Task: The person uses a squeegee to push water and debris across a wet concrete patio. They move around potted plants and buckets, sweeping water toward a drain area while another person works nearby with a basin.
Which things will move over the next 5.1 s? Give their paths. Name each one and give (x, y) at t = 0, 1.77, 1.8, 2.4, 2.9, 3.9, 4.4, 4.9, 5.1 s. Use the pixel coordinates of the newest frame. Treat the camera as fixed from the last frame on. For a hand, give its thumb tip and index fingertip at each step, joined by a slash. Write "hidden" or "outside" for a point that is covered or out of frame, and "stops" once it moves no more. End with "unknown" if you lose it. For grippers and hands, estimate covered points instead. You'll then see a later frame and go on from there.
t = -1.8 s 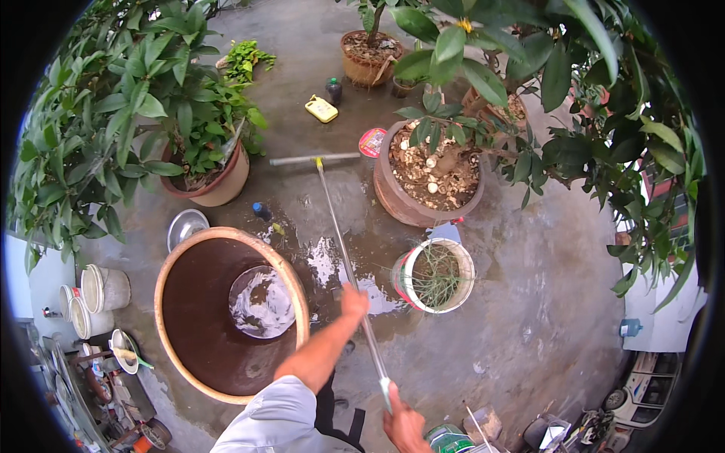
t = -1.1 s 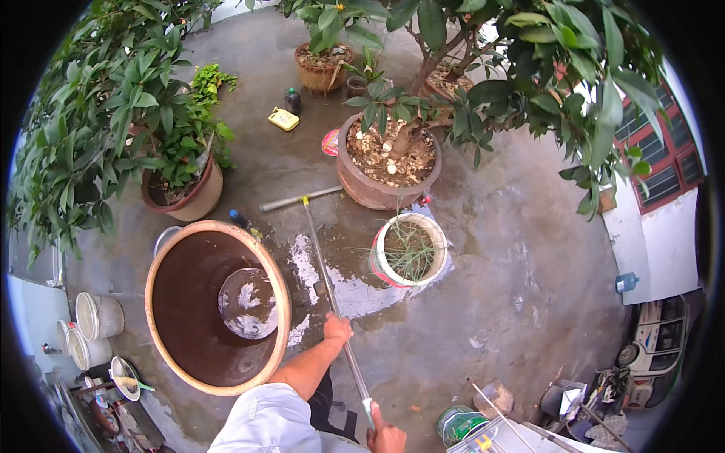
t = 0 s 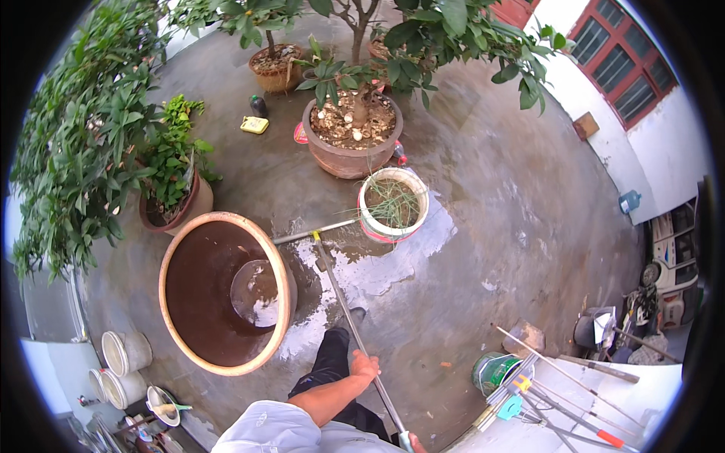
long-handled floor squeegee: (349, 317) (332, 282) (325, 274) (318, 246) (333, 268) (308, 277) (288, 257) (316, 252) (338, 257)
dark bottle with blue cap: (231, 219) (231, 219) (231, 219) (231, 219) (231, 219) (233, 213) (223, 195) stops
left hand: (374, 357)/(361, 355) (352, 326)/(342, 326) (344, 312)/(335, 313) (343, 269)/(338, 272) (373, 296)/(364, 300) (338, 299)/(330, 302) (309, 277)/(304, 280) (348, 274)/(344, 277) (376, 278)/(370, 282)
right hand: outside (393, 439)/(390, 416) (387, 426)/(383, 403) (410, 353)/(400, 321) (452, 384)/(442, 360) (421, 374)/(409, 355) (374, 354)/(363, 327) (421, 345)/(414, 330) (462, 358)/(454, 342)

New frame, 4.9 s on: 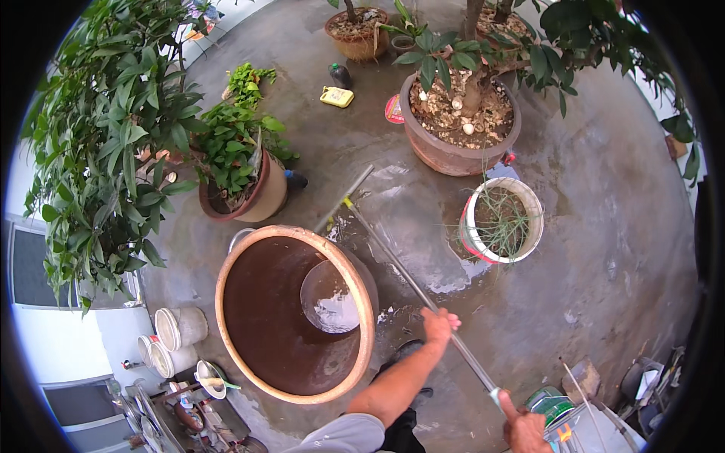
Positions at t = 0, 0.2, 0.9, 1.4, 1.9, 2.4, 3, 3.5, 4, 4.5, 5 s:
long-handled floor squeegee: (411, 282) (437, 292) (424, 291) (480, 316) (489, 325) (525, 373) (506, 393) (502, 416) (524, 423) outside outside
small yellow-green leaf: (330, 224) (351, 242) (354, 246) (379, 262) (535, 382) stops
left hand: (442, 308)/(437, 310) (474, 320)/(465, 323) (451, 313)/(442, 315) (513, 332)/(501, 332) (516, 333)/(500, 335) (548, 370)/(533, 373) (525, 385)/(513, 387) (524, 411)/(515, 412) (535, 425)/(521, 425) outside outside
right hand: (503, 419)/(501, 400) (533, 437)/(532, 419) (510, 436)/(503, 406) outside/(568, 431) (569, 452)/(566, 428) outside/(597, 441) outside outside outside unknown

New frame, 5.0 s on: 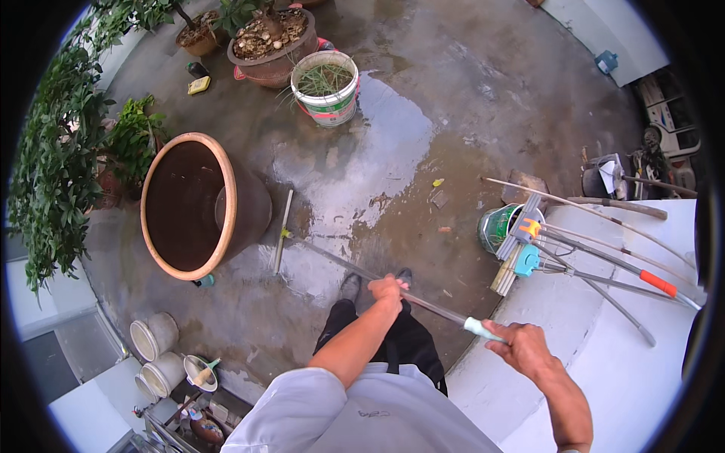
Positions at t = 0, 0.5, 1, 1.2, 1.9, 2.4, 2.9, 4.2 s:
long-handled floor squeegee: (368, 275) (511, 223) (441, 258) (409, 282) (448, 214) (345, 168) (286, 119) (260, 97)
left hand: (390, 274)/(392, 278) (521, 214)/(523, 219) (456, 250)/(456, 252) (422, 274)/(426, 276) (473, 210)/(478, 213) (395, 179)/(392, 179) (332, 129)/(330, 132) (305, 102)/(298, 114)
right hand: (494, 349)/(490, 326) (634, 284)/(634, 259) (576, 306)/(574, 282) (542, 313)/(535, 296) (588, 297)/(593, 270) (511, 265)/(506, 238) (407, 177)/(409, 152) (320, 100)/(324, 103)

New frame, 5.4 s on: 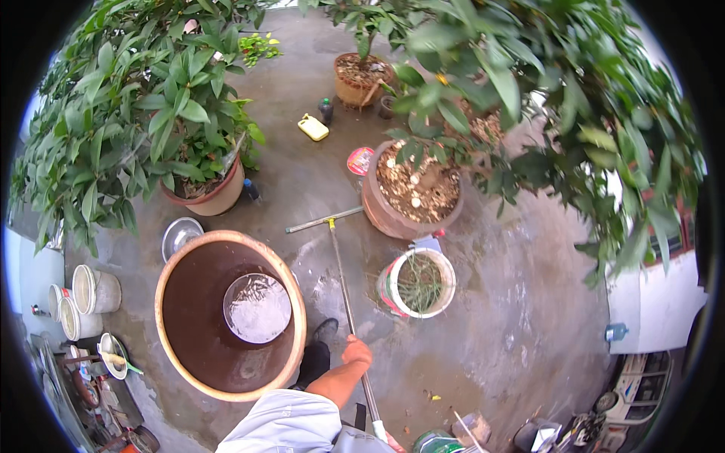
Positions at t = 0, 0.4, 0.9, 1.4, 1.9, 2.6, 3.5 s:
long-handled floor squeegee: (348, 308) (366, 377) (350, 315) (364, 348) (359, 349) (362, 367) (343, 365)
left hand: (360, 343)/(352, 342) (374, 397)/(364, 396) (351, 332)/(342, 327) (367, 380)/(358, 376) (369, 386)/(359, 382) (367, 393)/(354, 387) (348, 388)/(336, 383)
right hand: (383, 442)/(379, 437) outside (380, 436)/(377, 422) outside outside outside outside

